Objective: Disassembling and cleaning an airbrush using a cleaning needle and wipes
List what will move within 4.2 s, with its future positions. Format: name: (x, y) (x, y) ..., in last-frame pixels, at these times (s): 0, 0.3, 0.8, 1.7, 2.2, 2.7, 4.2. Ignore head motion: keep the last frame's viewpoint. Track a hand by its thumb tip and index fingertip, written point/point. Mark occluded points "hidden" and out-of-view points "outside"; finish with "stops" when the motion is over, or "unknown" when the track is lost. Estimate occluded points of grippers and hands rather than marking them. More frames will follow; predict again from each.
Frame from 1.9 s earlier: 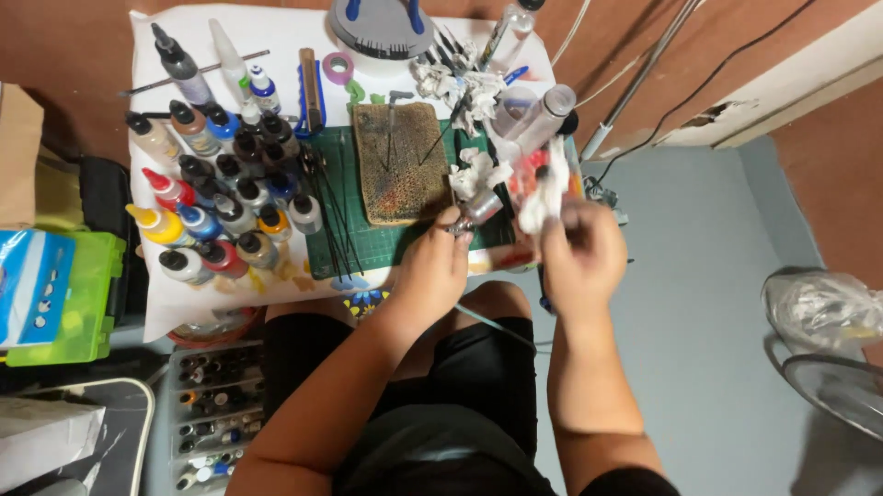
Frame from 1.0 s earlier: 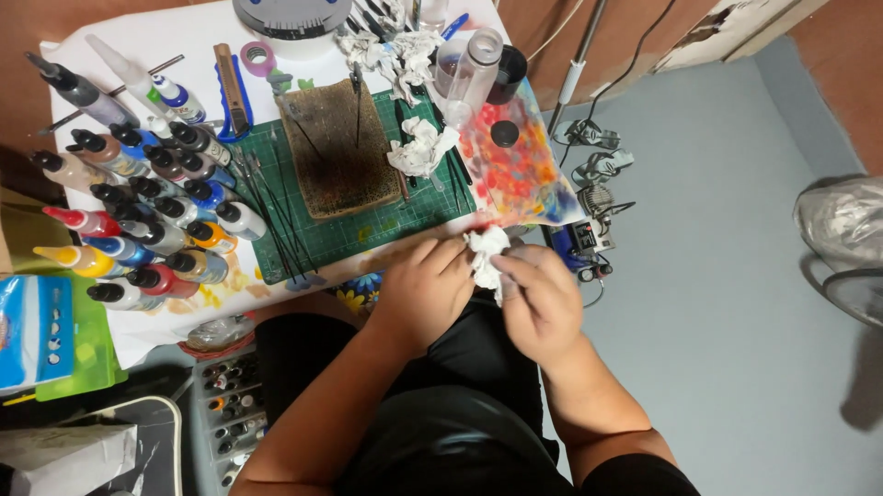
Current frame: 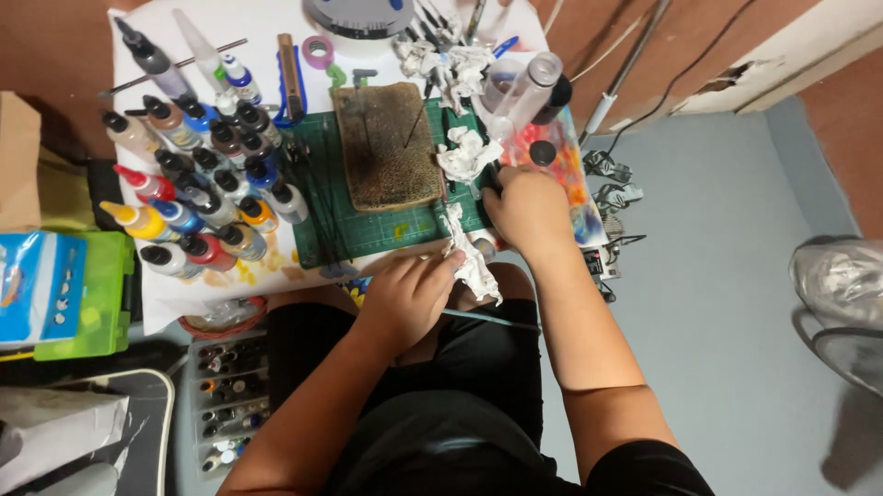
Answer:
silver airbrush with paint cup: (476, 251) (475, 247) (494, 260) (492, 287) (503, 282) (505, 291) hidden
crumpled white tissue: (470, 259) (471, 259) (493, 276) (509, 296) (516, 297) (519, 301) (520, 329)
black tweezers: (494, 179) (503, 175) (585, 258) (575, 261) (573, 266) (581, 267) (585, 309)
left hand: (451, 272)/(460, 251) (450, 271)/(462, 249) (473, 281)/(487, 259) (488, 290)/(497, 261) (489, 280)/(508, 260) (490, 281)/(504, 273) (503, 300)/(507, 300)
right hand: (487, 195)/(504, 191) (500, 187)/(510, 181) (534, 276)/(543, 267) (531, 271)/(538, 267) (546, 274)/(552, 273) (545, 276)/(554, 276) (550, 309)/(559, 310)

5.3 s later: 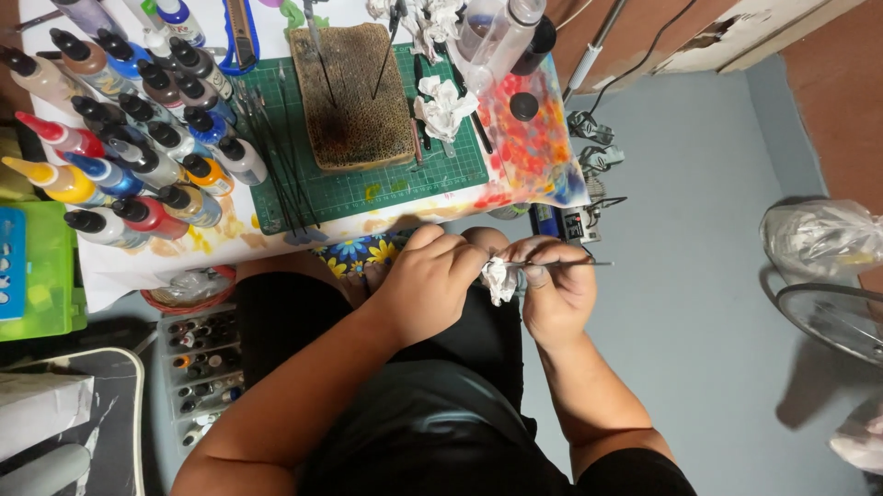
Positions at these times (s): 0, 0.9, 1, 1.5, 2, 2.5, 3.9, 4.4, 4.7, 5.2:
silver airbrush with paint cup: hidden (497, 261) (497, 260) (499, 272) (507, 276) (506, 270) (506, 266) stops
crumpled white tissue: (498, 278) (508, 286) (509, 284) (544, 274) (534, 294) (508, 296) stops
black tweezers: (556, 263) (562, 254) (562, 250) (580, 248) (600, 276) (568, 334) (573, 302) (574, 315) (576, 303) (569, 301)
left hand: (474, 253)/(481, 258) (485, 258)/(493, 263) (483, 258)/(492, 260) (486, 260)/(492, 262) (486, 263)/(500, 272) (489, 270)/(502, 273) (493, 268)/(510, 270) (494, 270)/(524, 264) (498, 271)/(523, 266) (496, 277)/(526, 267)
right hand: (531, 262)/(539, 265) (545, 255)/(549, 255) (553, 250)/(555, 249) (584, 251)/(585, 243) (586, 279)/(595, 275) (535, 314)/(540, 318) (546, 295)/(555, 297) (545, 303)/(553, 305) (550, 298)/(558, 300) (543, 295)/(551, 297)

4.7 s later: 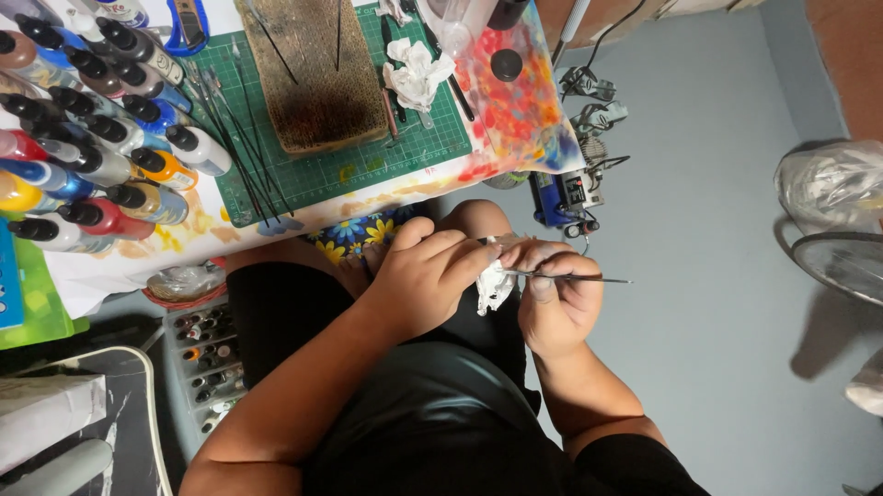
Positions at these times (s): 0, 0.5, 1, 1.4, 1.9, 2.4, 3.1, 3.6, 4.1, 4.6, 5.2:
black tweezers: (566, 277) (559, 276) (566, 280) (566, 285) (557, 267) (560, 276) (566, 274) (561, 279) (554, 297) (563, 260) (565, 282)
left hand: (477, 250)/(504, 243) (474, 256)/(507, 243) (468, 248)/(490, 250) (479, 250)/(485, 261) (472, 242)/(489, 246) (479, 252)/(483, 259) (475, 252)/(493, 264) (477, 254)/(495, 269) (476, 248)/(493, 257) stops
right hand: (538, 273)/(547, 275) (531, 271)/(540, 273) (538, 276)/(544, 279) (532, 278)/(537, 282) (528, 260)/(531, 263) (536, 274)/(544, 273) (534, 274)/(542, 276) (532, 281)/(538, 283) (520, 282)/(524, 289) (535, 265)/(541, 265) (533, 275)/(539, 280)

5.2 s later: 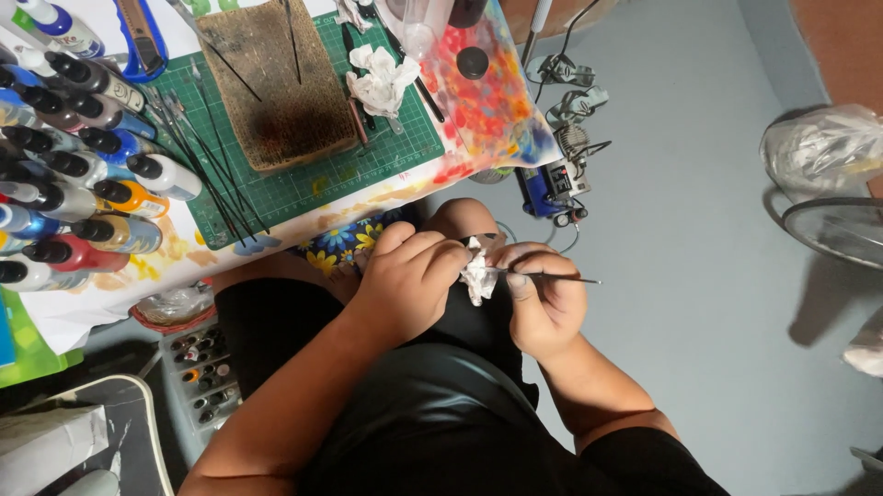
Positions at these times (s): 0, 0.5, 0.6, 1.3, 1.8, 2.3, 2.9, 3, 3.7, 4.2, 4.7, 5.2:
silver airbrush with paint cup: (469, 244) (467, 253) (466, 256) (460, 262) (487, 275) (484, 275) (443, 270) (438, 264) (470, 254) (468, 254) (468, 254) (478, 253)
crumpled white tissue: (477, 274) (478, 274) (480, 269) (471, 271) (552, 243) (524, 259) outside (344, 48) (344, 48) (344, 48) hidden hidden
black tweezers: (544, 276) (544, 282) (561, 266) (591, 255) (609, 248) (563, 280) (559, 285) (558, 286) (553, 293) (540, 288) (544, 302) (572, 287)
left hand: (448, 249)/(473, 258) (442, 251)/(471, 261) (440, 251)/(468, 261) (453, 247)/(465, 246) (475, 265)/(479, 263) (479, 266)/(481, 272) (424, 280)/(426, 260) (419, 275)/(418, 257) (460, 263)/(461, 258) (444, 252)/(461, 258) (447, 253)/(465, 256) (456, 253)/(470, 258)
right hand: (512, 271)/(518, 275) (510, 273)/(517, 277) (533, 264)/(537, 265) (474, 270)/(465, 246) (578, 236)/(582, 228) (529, 254)/(528, 258) (392, 32)/(383, 2) (357, 28)/outside (528, 294)/(521, 272) (519, 282)/(516, 270) (525, 296)/(526, 276) (554, 282)/(549, 266)

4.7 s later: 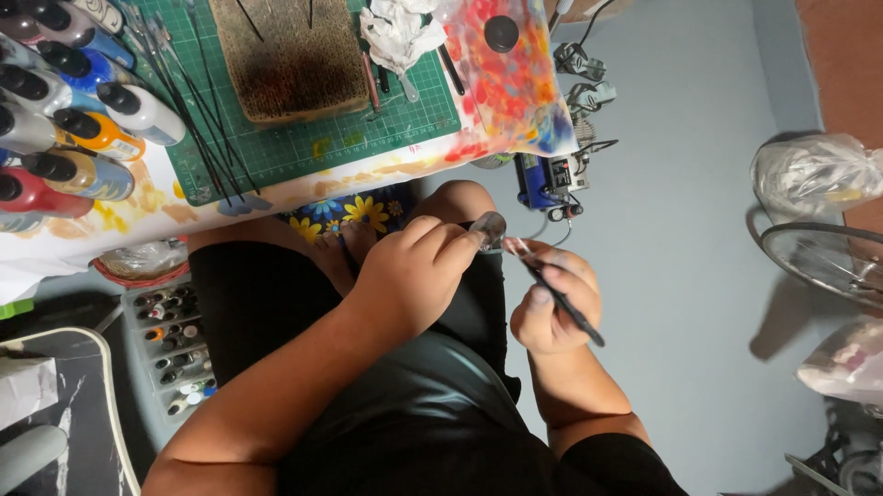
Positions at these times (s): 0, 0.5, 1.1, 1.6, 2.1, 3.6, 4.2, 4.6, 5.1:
silver airbrush with paint cup: (483, 236) (494, 236) (495, 239) (493, 235) (491, 240) (497, 245) (500, 255) (498, 251) (492, 245)
black tweezers: (557, 295) (588, 281) (565, 286) (554, 293) (556, 269) (547, 298) (578, 281) (557, 283) (536, 287)
left hand: (461, 232)/(480, 237) (470, 233)/(484, 240) (466, 230)/(488, 243) (474, 231)/(493, 243) (473, 231)/(486, 245) (490, 251)/(490, 242) (489, 261)/(489, 246) (486, 258)/(487, 246) (480, 254)/(483, 245)
right hand: (537, 286)/(540, 265) (569, 274)/(565, 257) (541, 282)/(536, 270) (529, 286)/(531, 272) (531, 266)/(534, 258) (526, 289)/(538, 288) (564, 275)/(576, 270) (540, 276)/(550, 272) (515, 279)/(529, 278)

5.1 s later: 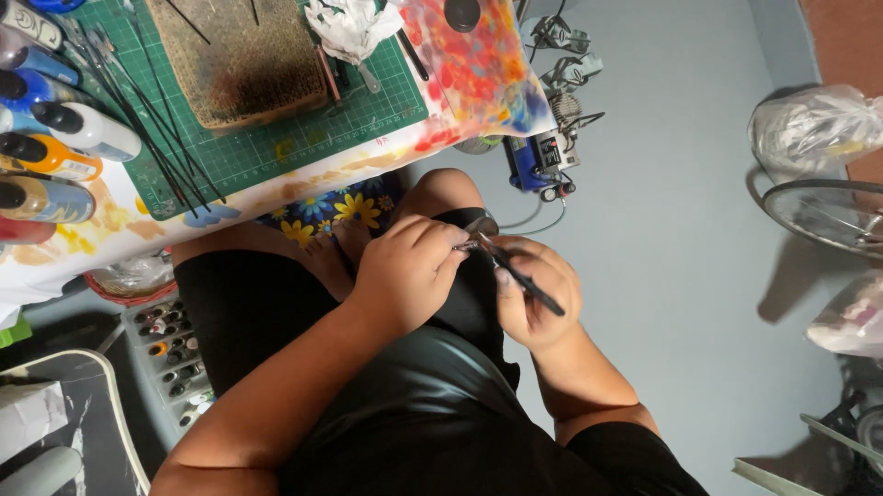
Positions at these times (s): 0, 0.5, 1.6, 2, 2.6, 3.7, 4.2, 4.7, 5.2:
silver airbrush with paint cup: (475, 237) (477, 239) (472, 231) (470, 229) (469, 230) (387, 254) (388, 246) (387, 234) (405, 245)
black tweezers: (521, 277) (540, 269) (541, 278) (539, 282) (538, 277) (422, 24) outside (421, 62) (380, 82)
left hand: (463, 246)/(465, 237) (465, 251)/(467, 240) (460, 230)/(462, 237) (453, 231)/(462, 240) (457, 231)/(465, 238) (379, 269)/(375, 255) (379, 261)/(376, 244) (385, 249)/(378, 231) (394, 251)/(389, 250)
right hand: (500, 270)/(513, 267) (516, 264)/(526, 262) (516, 268)/(526, 265) (516, 268)/(530, 264) (514, 268)/(526, 267) (403, 43)/(409, 26) outside (413, 56)/(405, 44) (451, 95)/(408, 72)

